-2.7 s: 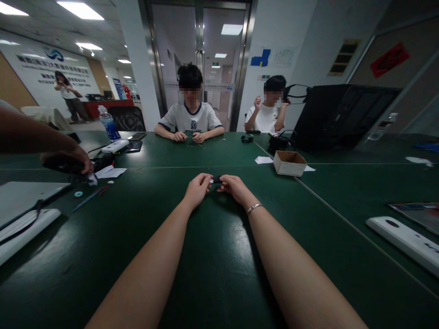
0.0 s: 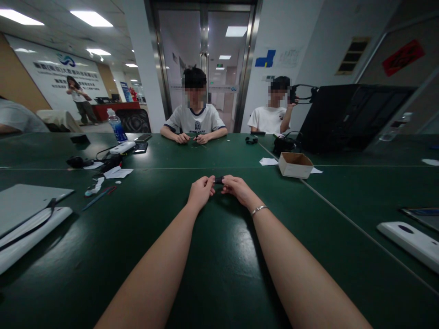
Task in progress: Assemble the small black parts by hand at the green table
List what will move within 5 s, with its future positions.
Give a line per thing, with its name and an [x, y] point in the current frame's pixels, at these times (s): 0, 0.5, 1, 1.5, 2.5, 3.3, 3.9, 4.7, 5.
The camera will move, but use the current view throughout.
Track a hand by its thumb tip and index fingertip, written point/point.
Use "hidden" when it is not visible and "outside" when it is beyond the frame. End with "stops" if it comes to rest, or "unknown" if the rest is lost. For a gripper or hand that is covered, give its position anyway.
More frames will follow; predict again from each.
left hand: [214, 176]/[214, 186] [213, 174]/[213, 189] [211, 173]/[211, 190] [211, 173]/[209, 189] [215, 179]/[213, 182] [213, 179]/[213, 182] [214, 177]/[213, 184] [213, 179]/[213, 175] [214, 179]/[215, 176]

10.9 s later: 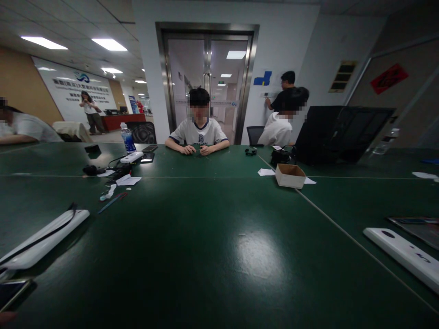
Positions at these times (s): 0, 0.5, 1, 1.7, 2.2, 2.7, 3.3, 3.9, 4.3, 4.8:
small black plastic part: hidden [147, 248] [199, 200] [214, 189] stops

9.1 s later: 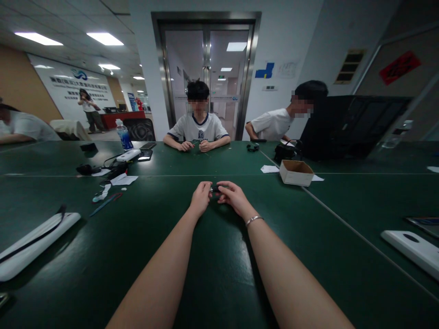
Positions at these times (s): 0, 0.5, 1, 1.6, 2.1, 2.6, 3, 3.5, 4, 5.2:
left hand: [209, 186]/[212, 183] [213, 190]/[213, 184] [216, 188]/[216, 187] [211, 183]/[211, 198] [211, 186]/[214, 184] [211, 187]/[215, 186] [212, 187]/[215, 185] [213, 186]/[216, 186] [212, 187]/[214, 185] [216, 185]/[214, 189]

